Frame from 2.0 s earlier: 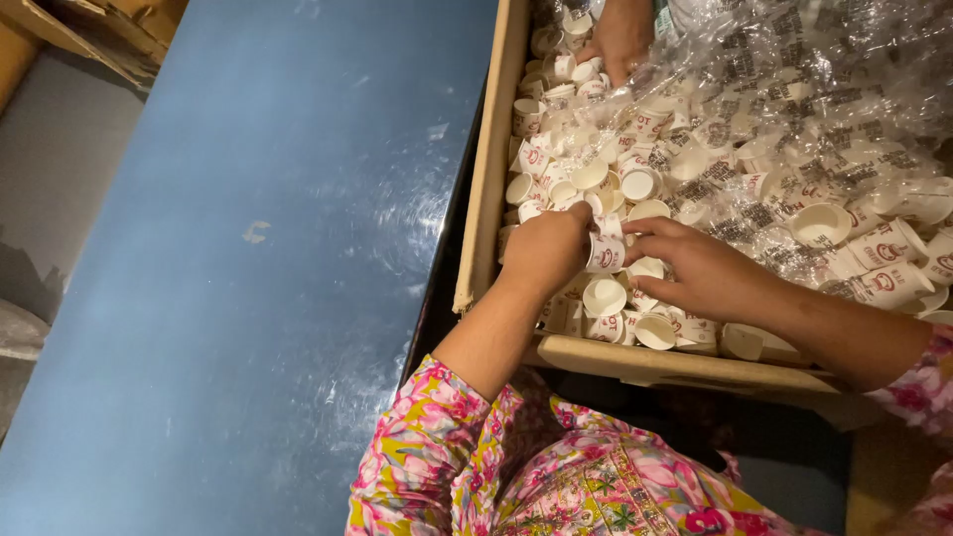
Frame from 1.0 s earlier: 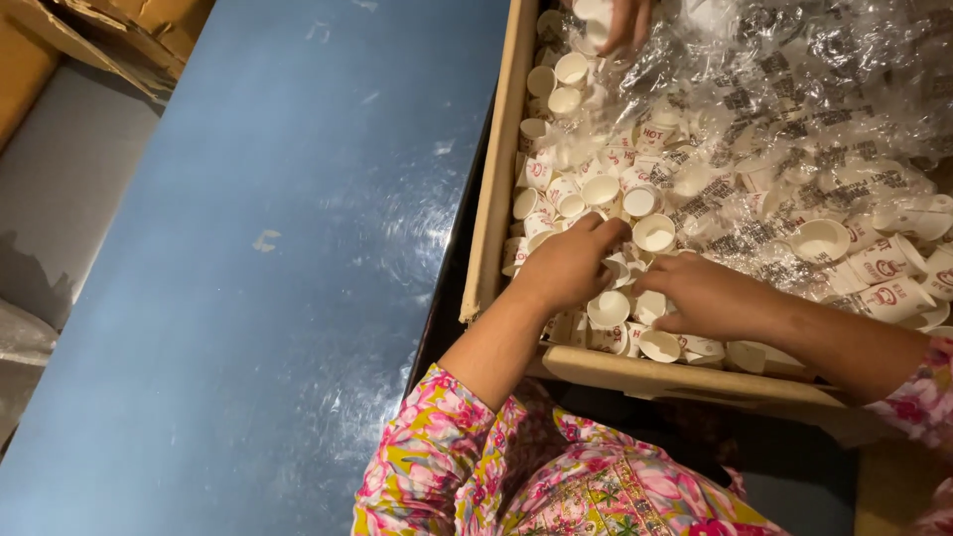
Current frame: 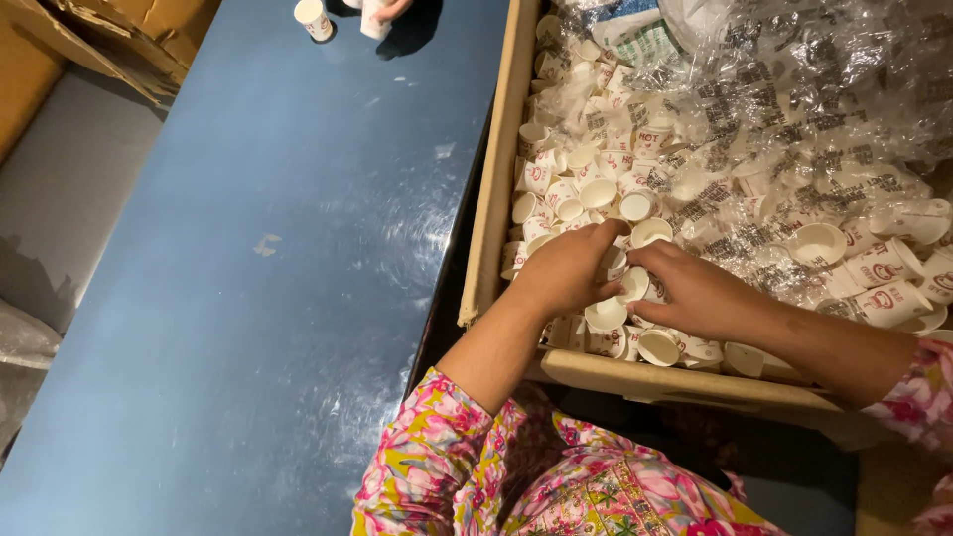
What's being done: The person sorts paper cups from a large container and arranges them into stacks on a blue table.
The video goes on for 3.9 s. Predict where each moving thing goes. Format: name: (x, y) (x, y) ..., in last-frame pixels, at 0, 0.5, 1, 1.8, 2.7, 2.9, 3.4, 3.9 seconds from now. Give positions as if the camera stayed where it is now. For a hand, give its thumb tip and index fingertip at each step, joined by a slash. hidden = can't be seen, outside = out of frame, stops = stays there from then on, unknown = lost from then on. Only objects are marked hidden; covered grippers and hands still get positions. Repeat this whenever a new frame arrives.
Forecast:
left hand: (619, 289)/(625, 229) (624, 299)/(619, 226) (627, 294)/(617, 232) (621, 296)/(618, 206) (621, 286)/(610, 216) (626, 273)/(595, 256) (619, 291)/(601, 245) (622, 299)/(609, 256)

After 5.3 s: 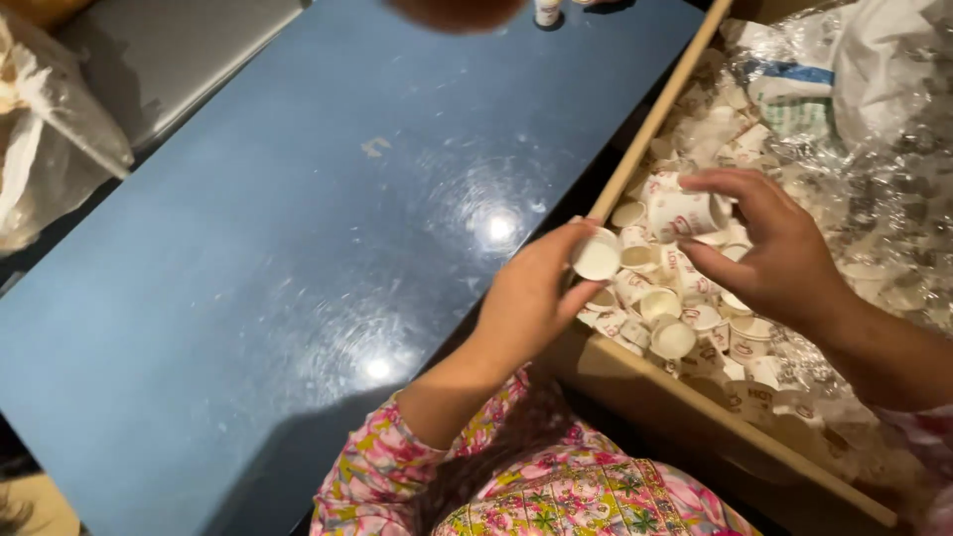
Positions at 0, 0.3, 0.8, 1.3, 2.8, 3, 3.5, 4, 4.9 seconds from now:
white paper cup with red print: (596, 255) (405, 281) (393, 292) (403, 307) hidden hidden hidden hidden hidden
white paper cup with red print: (686, 213) (478, 212) (386, 261) (401, 294) (409, 287) (409, 287) hidden hidden hidden
white paper cup with red print: hidden hidden hidden hidden (682, 222) (558, 200) (401, 270) (408, 285) (408, 285)
left hand: (607, 286)/(596, 228) (425, 296)/(393, 268) (407, 296)/(346, 272) (420, 307)/(349, 266) (433, 301)/(377, 262) (436, 301)/(376, 261) (438, 304)/(375, 259) (443, 311)/(378, 259) (436, 299)/(384, 261)
right hand: (684, 247)/(693, 186) (488, 233)/(453, 188) (392, 273)/(362, 235) (420, 302)/(376, 285) (696, 208)/(672, 203) (596, 201)/(564, 188) (412, 282)/(398, 257) (459, 267)/(423, 224) (680, 349)/(646, 316)

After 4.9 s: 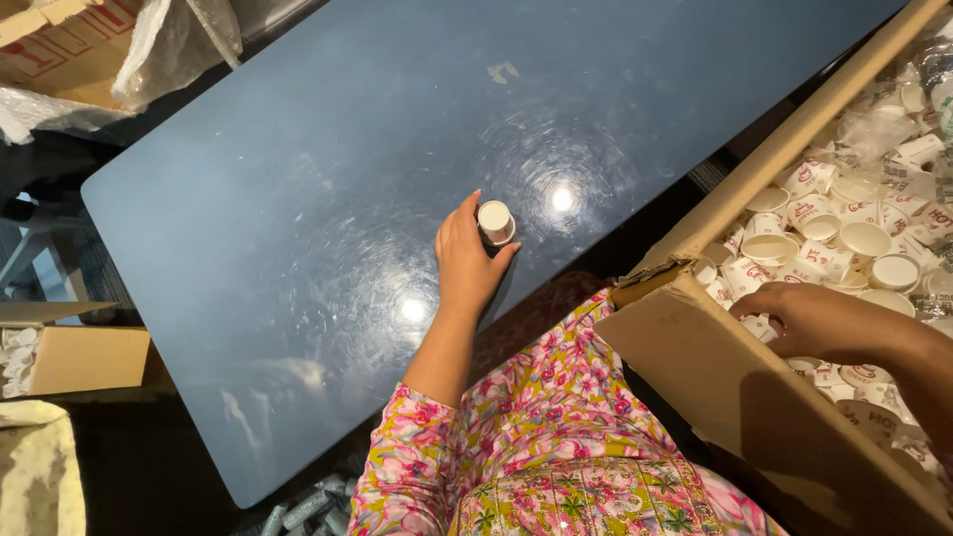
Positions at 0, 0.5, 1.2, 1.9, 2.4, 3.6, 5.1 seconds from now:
white paper cup with red print: (761, 325) (577, 182) (498, 213) (498, 213) (498, 213) hidden hidden
white paper cup with red print: hidden hidden hidden (765, 230) (788, 181) (531, 212) (531, 212)
left hand: (515, 246)/(473, 195) (519, 248)/(469, 195) (517, 249)/(465, 189) (501, 228)/(473, 189) (525, 237)/(481, 187) (522, 225)/(491, 180) (553, 232)/(514, 172)
right hand: (762, 354)/(731, 312) (577, 202)/(572, 157) (555, 219)/(520, 162) (725, 277)/(733, 244) (787, 189)/(812, 202) (774, 204)/(772, 203) (741, 319)/(727, 286)

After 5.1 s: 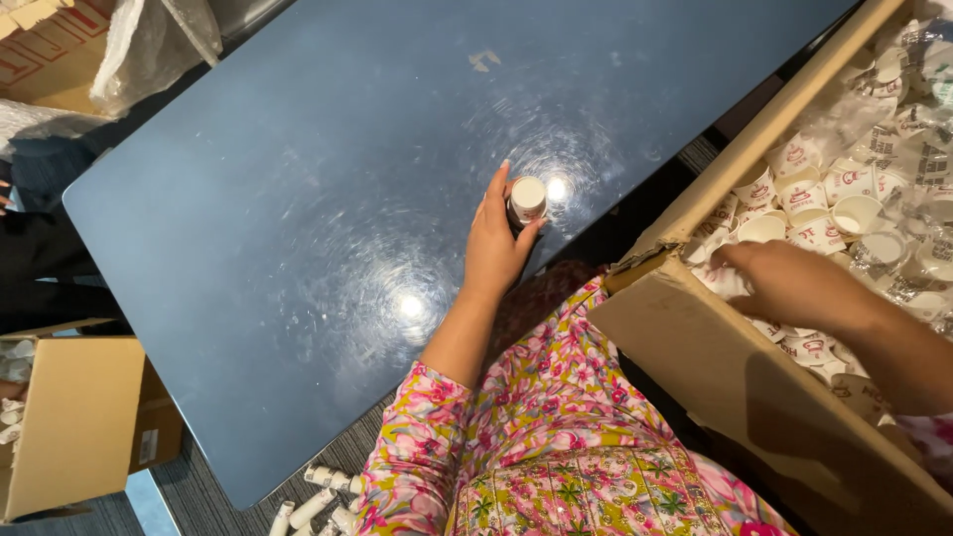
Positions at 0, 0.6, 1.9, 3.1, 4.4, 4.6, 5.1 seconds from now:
white paper cup with red print: (724, 278) (532, 201) (529, 201) hidden hidden hidden hidden
white paper cup with red print: hidden hidden hidden hidden (647, 150) (534, 195) (522, 188)
left hand: (543, 222)/(501, 164) (542, 226)/(487, 167) (542, 232)/(493, 173) (533, 236)/(513, 178) (532, 222)/(492, 173) (546, 203)/(504, 140) (543, 202)/(521, 166)
right hand: (733, 301)/(719, 269) (540, 209)/(518, 180) (730, 263)/(711, 218) (708, 156)/(718, 136) (670, 153)/(689, 147) (552, 205)/(561, 190) (750, 207)/(754, 166)

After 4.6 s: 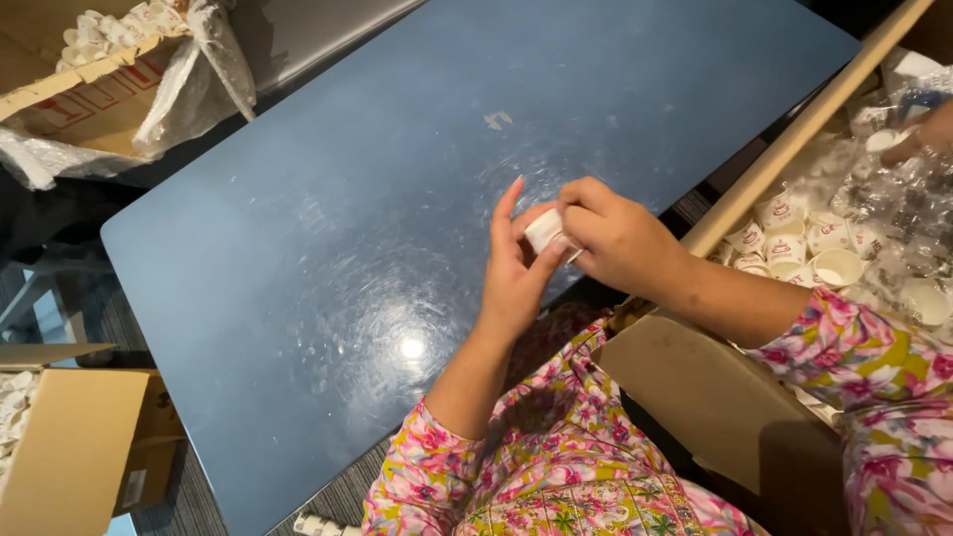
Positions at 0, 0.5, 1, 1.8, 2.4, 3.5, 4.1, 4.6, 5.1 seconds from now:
white paper cup with red print: hidden hidden hidden (602, 219) (538, 213) (542, 232) (542, 232) hidden hidden
white paper cup with red print: hidden hidden hidden hidden hidden (737, 240) (568, 203) (548, 224) (541, 232)
left hand: (562, 243)/(522, 184) (555, 241)/(535, 207) (560, 250)/(502, 204) (556, 261)/(515, 220) (566, 259)/(517, 229) (562, 259)/(509, 203) stops
right hand: (566, 244)/(576, 231) (753, 251)/(755, 213) (763, 316)/(753, 295) (626, 214)/(640, 208) (538, 230)/(527, 189) (723, 258)/(741, 237) (574, 220)/(557, 181) (547, 249)/(532, 210) (720, 171)/(720, 139)

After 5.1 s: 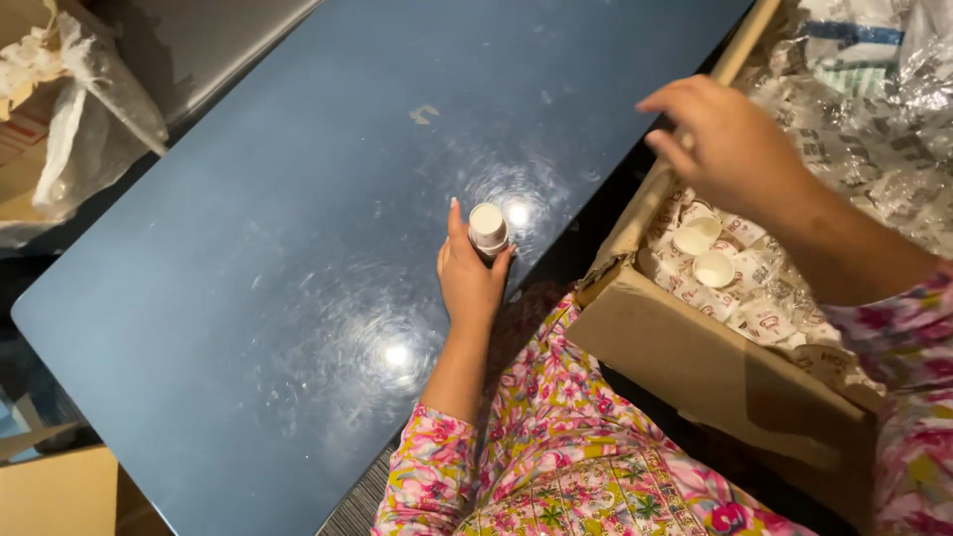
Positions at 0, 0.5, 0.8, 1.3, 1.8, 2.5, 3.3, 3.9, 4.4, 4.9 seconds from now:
white paper cup with red print: hidden hidden (694, 214) (498, 213) (479, 218) (492, 226) (492, 226) hidden hidden hidden
white paper cup with red print: hidden hidden hidden hidden hidden hidden (567, 172) (491, 229) stops
left hand: (512, 250)/(449, 205) (515, 250)/(454, 205) (514, 251)/(456, 205) (507, 255)/(450, 207) (511, 252)/(468, 213) (514, 250)/(476, 215) (514, 252)/(478, 217) (510, 255)/(476, 215) (512, 258)/(471, 215) (519, 254)/(446, 208)
right hand: (648, 143)/(645, 109) (674, 244)/(681, 244) (704, 206)/(710, 206) (510, 200)/(501, 212) (504, 228)/(476, 215) (705, 265)/(705, 242) (574, 195)/(565, 152) (522, 238)/(474, 209) (551, 204)/(512, 153) (687, 250)/(699, 240)

